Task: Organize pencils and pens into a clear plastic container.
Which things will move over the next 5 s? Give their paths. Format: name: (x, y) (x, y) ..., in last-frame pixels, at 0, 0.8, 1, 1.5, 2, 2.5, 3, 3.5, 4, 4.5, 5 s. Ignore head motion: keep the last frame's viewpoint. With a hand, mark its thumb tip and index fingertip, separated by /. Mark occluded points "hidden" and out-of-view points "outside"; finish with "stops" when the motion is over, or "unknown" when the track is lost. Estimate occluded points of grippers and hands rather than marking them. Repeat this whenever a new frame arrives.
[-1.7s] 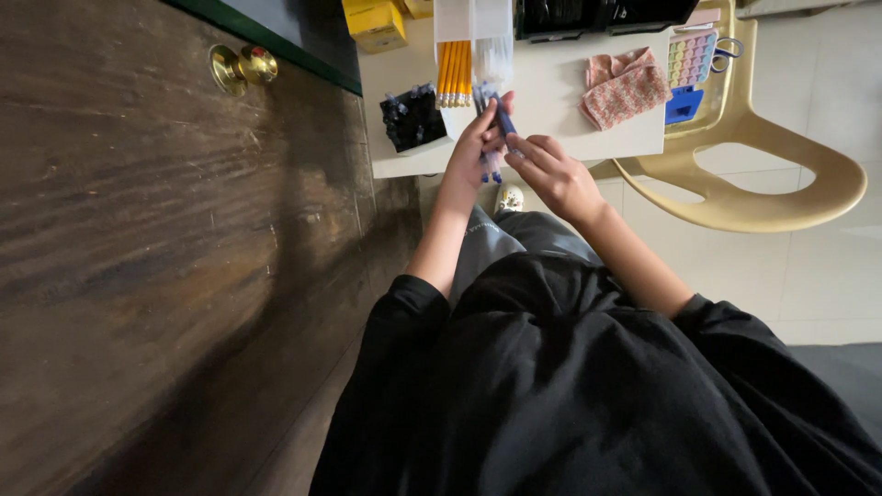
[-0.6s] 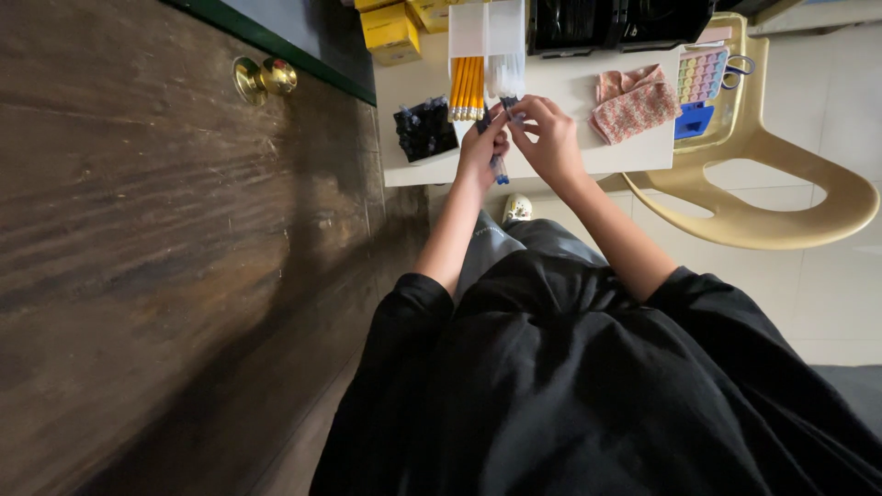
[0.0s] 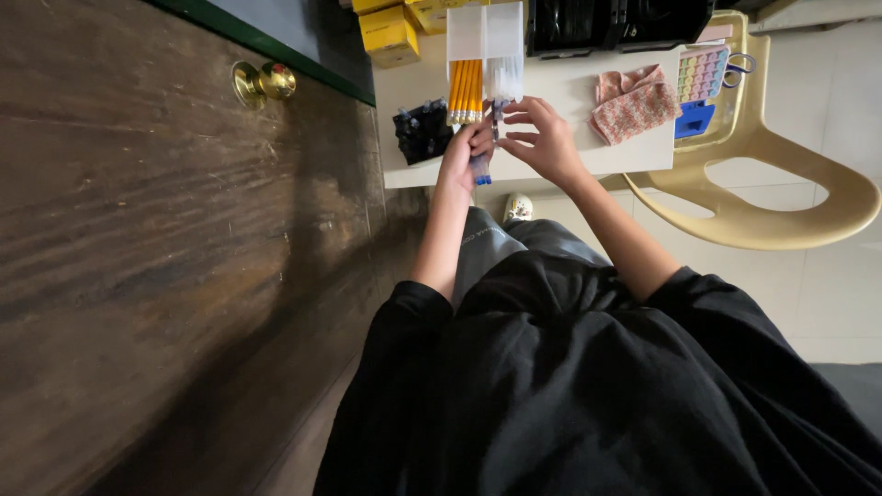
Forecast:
bunch of blue pens: (478, 152) (476, 156) (478, 154) (476, 156) (495, 179) (516, 160) (535, 118) (521, 117) (506, 121) (500, 112) (501, 113)
left hand: (480, 121)/(490, 107) (485, 120)/(494, 110) (485, 117)/(484, 112) (474, 123)/(483, 114) (512, 172)/(522, 169) (524, 168)/(529, 157) (481, 136)/(478, 120) (491, 122)/(490, 113) (492, 117)/(484, 103) (493, 120)/(482, 97) (485, 125)/(488, 115)
right hand: (503, 138)/(508, 109) (504, 115)/(511, 88) (501, 112)/(503, 94) (505, 103)/(506, 85) (508, 155)/(498, 133) (522, 164)/(518, 148) (560, 118)/(562, 100) (530, 133)/(535, 117) (519, 147)/(515, 132) (508, 140)/(490, 119) (516, 140)/(501, 120)

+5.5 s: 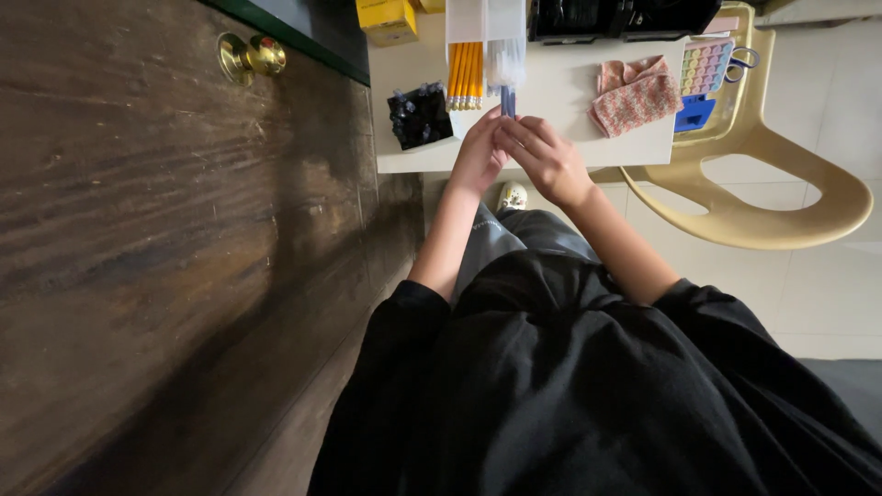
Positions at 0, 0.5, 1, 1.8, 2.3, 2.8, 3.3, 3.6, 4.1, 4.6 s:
bunch of blue pens: (507, 110) (509, 98) (509, 90) (516, 79) stops
square pen holder: (420, 117) (420, 117) (420, 117) (420, 117) (420, 117) (420, 117) (420, 117) (420, 117) (420, 117) (401, 136)
left hand: (499, 116)/(512, 103) (493, 107)/(508, 103) (499, 110)/(505, 97) (511, 100)/(498, 103) (518, 102)/(506, 87) (512, 98)/(499, 85) (497, 111)/(489, 98) (439, 114)/(437, 107) (414, 127)/(400, 91) (409, 121)/(406, 102)
right hand: (518, 152)/(501, 130) (520, 134)/(503, 115) (512, 121)/(515, 91) (519, 101)/(526, 89) (527, 102)/(530, 89) (535, 96)/(540, 80) (533, 110)/(548, 83) (498, 155)/(499, 136) (446, 158)/(448, 121) (421, 134)/(407, 101)

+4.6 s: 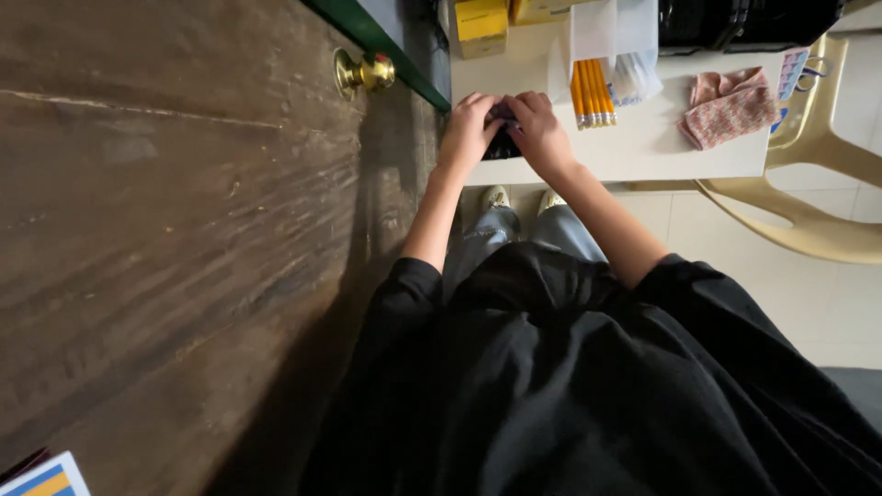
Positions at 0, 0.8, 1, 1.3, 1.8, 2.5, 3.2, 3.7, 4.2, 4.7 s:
square pen holder: (500, 135) (492, 132) (496, 129) (494, 122) (494, 117) (485, 109) stops
bunch of blue pens: (502, 118) (489, 116) (497, 112) (493, 104) (508, 98) (516, 109) (497, 110) (520, 120) (570, 128) (581, 110)
left hand: (500, 120)/(501, 100) (480, 118)/(479, 95) (488, 129)/(487, 119) (493, 150)/(499, 135) (499, 145)/(498, 131) (504, 110)/(509, 89) (472, 110)/(491, 120) (515, 111)/(538, 118) (569, 117)/(582, 116) (574, 94)/(585, 96)
right hand: (512, 134)/(505, 100) (490, 121)/(487, 109) (495, 112)/(493, 103) (498, 108)/(494, 97) (520, 105)/(522, 89) (512, 117)/(514, 99) (509, 120)/(504, 96) (537, 183)/(512, 148) (581, 186)/(569, 157) (593, 154)/(582, 125)

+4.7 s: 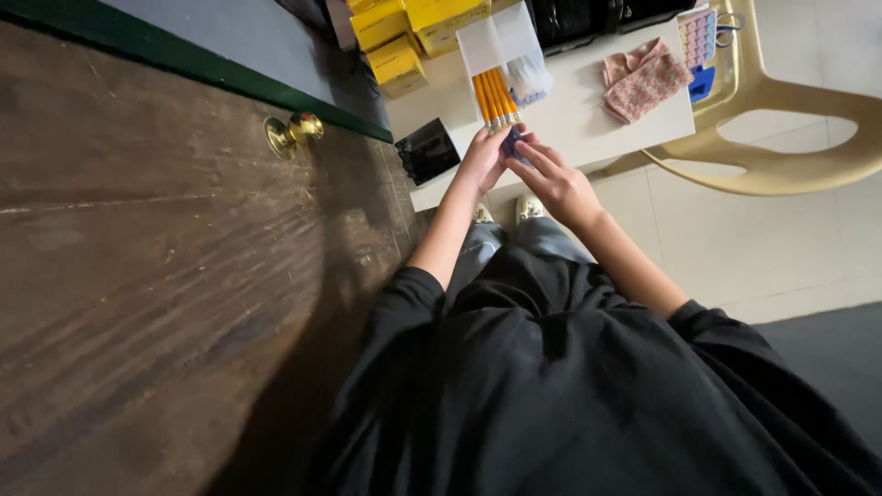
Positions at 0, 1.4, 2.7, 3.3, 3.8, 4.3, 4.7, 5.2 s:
bunch of blue pens: (511, 139) (511, 135) (497, 121) (497, 121) (497, 121) (497, 121) (497, 121) hidden
left hand: (507, 124)/(518, 122) (500, 136)/(500, 123) (432, 188)/(404, 162) (433, 189)/(404, 161) (432, 189)/(399, 157) (431, 189)/(409, 171) (426, 179)/(411, 169) (415, 166)/(441, 171)
right hand: (528, 178)/(509, 158) (534, 141)/(533, 130) (431, 164)/(421, 149) (431, 174)/(415, 147) (431, 181)/(408, 159) (429, 182)/(417, 177) (426, 181)/(417, 174) (423, 156)/(419, 150)

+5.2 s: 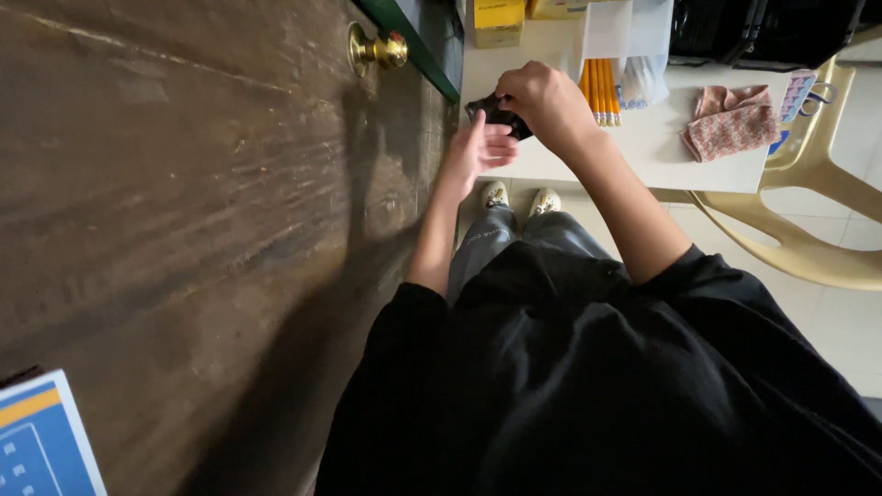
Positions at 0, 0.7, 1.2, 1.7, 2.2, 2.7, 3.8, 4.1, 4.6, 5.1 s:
square pen holder: (499, 117) (499, 117) (499, 117) (499, 117) (499, 117) (499, 117) (499, 117) (499, 117) (524, 124) (524, 124)
bunch of black pens: (498, 109) (511, 142) (568, 157) (582, 147) (587, 126) (586, 106) hidden hidden hidden hidden
left hand: (484, 115)/(505, 131) (502, 129)/(525, 130) (566, 150)/(578, 146) (583, 137)/(593, 133) (590, 104)/(602, 104) (575, 93)/(581, 94) (586, 123)/(576, 101) (558, 125)/(559, 113) (508, 117)/(510, 101) (513, 121)/(515, 106)
right hand: (504, 105)/(503, 96) (531, 188)/(510, 170) (599, 193)/(595, 185) (608, 158)/(609, 152) (600, 133)/(592, 123) (607, 109)/(598, 98) (615, 119)/(613, 104) (578, 154)/(569, 148) (548, 118)/(539, 115) (545, 116)/(544, 113)

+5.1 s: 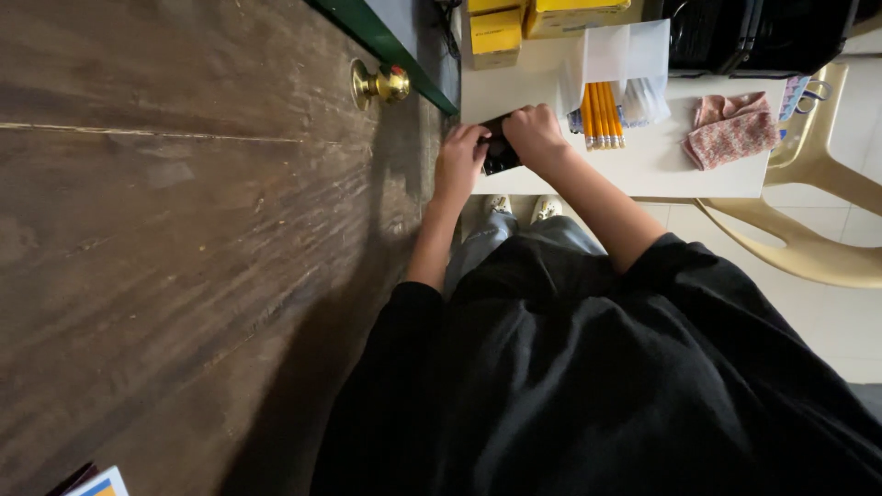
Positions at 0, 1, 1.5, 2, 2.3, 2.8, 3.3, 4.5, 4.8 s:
square pen holder: (499, 143) (497, 145) (499, 141) (496, 130) (497, 124) (495, 123) (497, 117) (514, 116) (514, 116)
bunch of black pens: (499, 141) (505, 141) (514, 136) (515, 127) (517, 125) (523, 128) (533, 134) (582, 150) (585, 139)
left hand: (484, 146)/(485, 132) (488, 163)/(484, 156) (487, 163)/(482, 150) (493, 167)/(487, 152) (502, 157)/(496, 144) (505, 147)/(502, 135) (519, 146)/(518, 129) (579, 141)/(591, 132) (581, 130)/(596, 122)
right hand: (518, 136)/(517, 133) (500, 128)/(497, 117) (510, 122)/(511, 109) (520, 120)/(521, 109) (526, 125)/(527, 114) (537, 129)/(540, 119) (552, 149)/(557, 137) (608, 203)/(591, 181) (606, 190)/(591, 168)

